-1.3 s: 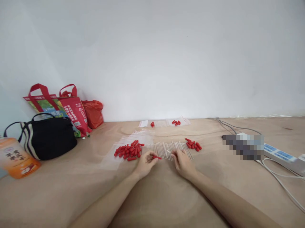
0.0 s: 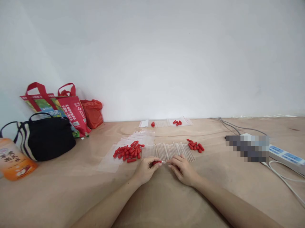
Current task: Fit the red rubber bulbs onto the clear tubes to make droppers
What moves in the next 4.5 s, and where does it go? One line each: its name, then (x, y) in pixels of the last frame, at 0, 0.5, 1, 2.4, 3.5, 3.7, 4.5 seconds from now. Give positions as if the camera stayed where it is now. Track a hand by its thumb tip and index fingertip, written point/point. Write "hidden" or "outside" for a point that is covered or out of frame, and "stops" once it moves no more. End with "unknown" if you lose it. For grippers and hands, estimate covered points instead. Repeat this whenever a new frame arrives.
red rubber bulb: (157, 163) (158, 165) (160, 167) (182, 141) stops
clear tube: (166, 163) (167, 165) (166, 167) (185, 152) stops
left hand: (161, 164)/(162, 164) (162, 166)/(164, 168) (163, 168)/(165, 171) (152, 161)/(154, 157) (169, 147)/(163, 151) (166, 147)/(163, 148) (158, 159)/(163, 158)
right hand: (171, 166)/(166, 164) (171, 166)/(165, 166) (168, 166)/(166, 171) (195, 143)/(193, 143) (191, 145)/(187, 138) (187, 149)/(181, 144) (173, 158)/(170, 157)

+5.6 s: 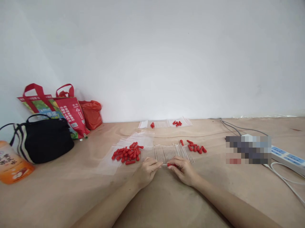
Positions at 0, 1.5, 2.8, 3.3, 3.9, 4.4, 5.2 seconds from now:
red rubber bulb: (171, 165) (188, 136) (185, 143) stops
clear tube: (164, 165) (190, 148) hidden hidden hidden hidden hidden
red rubber bulb: (234, 161) (234, 161) (172, 157) (172, 159) (172, 156) (169, 161) (169, 165)
clear tube: hidden hidden hidden hidden (158, 156) (161, 160) (161, 164)
left hand: (160, 167)/(165, 165) (157, 165)/(160, 160) (158, 153)/(155, 152) (157, 151)/(155, 150) (154, 158)/(156, 158) (157, 163)/(160, 161) (157, 165)/(163, 163)
right hand: (170, 166)/(166, 168) (188, 138)/(186, 133) (173, 157)/(171, 157) (172, 160)/(169, 158) (171, 158)/(168, 157) (168, 162)/(163, 159) (167, 166)/(164, 167)

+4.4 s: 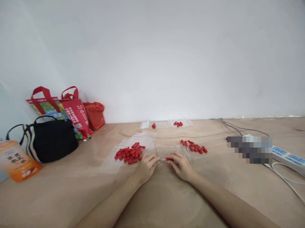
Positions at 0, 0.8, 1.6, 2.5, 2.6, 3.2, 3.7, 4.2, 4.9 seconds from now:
red rubber bulb: (170, 160) (170, 164) (169, 165) (189, 135) (189, 138) (189, 143) stops
clear tube: (162, 160) (163, 164) (164, 165) (189, 147) (190, 150) (192, 154) (192, 154) (192, 154) hidden
red rubber bulb: hidden hidden hidden hidden hidden hidden hidden (194, 143) (173, 148)
left hand: (158, 162)/(161, 161) (158, 164)/(164, 163) (160, 165)/(166, 164) (159, 163)/(161, 158) (159, 163)/(161, 158) (156, 160)/(157, 158) (159, 151)/(156, 152) (159, 148)/(156, 148) (157, 157)/(159, 157)
right hand: (169, 161)/(164, 159) (168, 165)/(165, 166) (166, 167)/(165, 168) (188, 137)/(188, 133) (189, 140)/(189, 137) (195, 142)/(195, 142) (193, 145)/(195, 144) (195, 146)/(193, 145) (174, 148)/(174, 148)

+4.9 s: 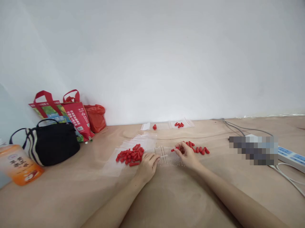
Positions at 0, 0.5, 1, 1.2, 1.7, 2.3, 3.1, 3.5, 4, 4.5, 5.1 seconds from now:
red rubber bulb: (175, 149) (172, 156) (173, 157) (173, 158) (174, 160) (174, 163) (174, 146) (190, 141) (190, 143) (190, 143) hidden
clear tube: (163, 156) (163, 157) (164, 157) (164, 158) (166, 160) (166, 164) (168, 156) (193, 153) (193, 155) hidden hidden
left hand: (158, 159)/(161, 159) (158, 159)/(160, 158) (158, 159)/(162, 158) (157, 160)/(163, 158) (157, 160)/(165, 159) (159, 163)/(166, 163) (166, 163)/(168, 158) (158, 161)/(156, 155) (158, 160)/(157, 158) (159, 153)/(156, 152) (157, 147)/(155, 151)
right hand: (175, 150)/(176, 149) (172, 159)/(170, 156) (172, 160)/(169, 159) (171, 161)/(168, 160) (171, 162)/(169, 163) (171, 166)/(170, 167) (171, 152)/(172, 147) (188, 144)/(188, 142) (195, 147)/(198, 147) (195, 153)/(196, 151) (197, 148)/(198, 151)

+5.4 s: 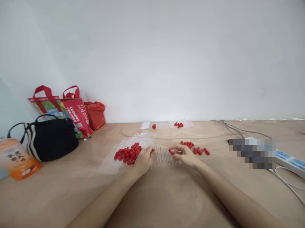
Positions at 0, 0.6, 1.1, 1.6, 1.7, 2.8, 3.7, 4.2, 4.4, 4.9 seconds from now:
red rubber bulb: (172, 152) (167, 159) (169, 161) (168, 163) (168, 163) (187, 139) (192, 144) stops
clear tube: (152, 158) (159, 158) (161, 161) (162, 163) (162, 163) (190, 151) (195, 156) stops
red rubber bulb: (201, 151) (201, 151) (201, 151) (201, 151) (201, 151) (201, 151) (201, 151) (199, 149) (199, 149) (197, 141)
clear tube: hidden hidden hidden hidden hidden hidden hidden hidden (154, 151) (155, 145)
left hand: (154, 152)/(155, 153) (157, 160)/(159, 160) (157, 162)/(162, 165) (159, 164)/(164, 165) (159, 164)/(164, 166) (157, 163)/(153, 157) (152, 158)/(151, 158) (152, 156)/(151, 158) (154, 154)/(151, 155) (151, 148)/(152, 151)
right hand: (175, 157)/(169, 151) (166, 162)/(164, 158) (167, 162)/(164, 164) (167, 166)/(164, 166) (166, 166)/(164, 166) (187, 141)/(187, 137) (200, 152)/(203, 153) (200, 153)/(200, 151) (199, 154)/(201, 153) (196, 146)/(196, 147)

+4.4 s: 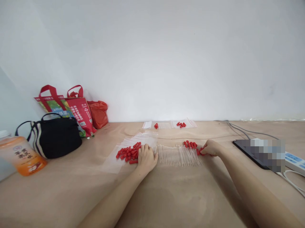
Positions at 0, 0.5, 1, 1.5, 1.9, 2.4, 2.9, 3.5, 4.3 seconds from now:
red rubber bulb: (202, 149) (200, 141) (171, 156) (171, 158) (172, 160) (173, 164) (172, 165) (197, 135) (195, 144)
clear tube: (156, 151) (157, 145) (161, 154) (163, 157) (165, 160) (166, 163) (165, 164) (197, 149) (198, 156)
left hand: (156, 153)/(153, 154) (154, 147)/(154, 150) (153, 156)/(159, 155) (155, 159)/(162, 157) (155, 160)/(163, 159) (158, 163)/(165, 163) (160, 164)/(166, 163) (153, 157)/(152, 155) (153, 155)/(152, 156)
right hand: (202, 154)/(204, 154) (199, 147)/(199, 147) (171, 158)/(167, 157) (170, 160)/(167, 160) (170, 163)/(168, 163) (170, 166)/(169, 167) (168, 166)/(167, 168) (193, 137)/(193, 131) (199, 148)/(203, 152)

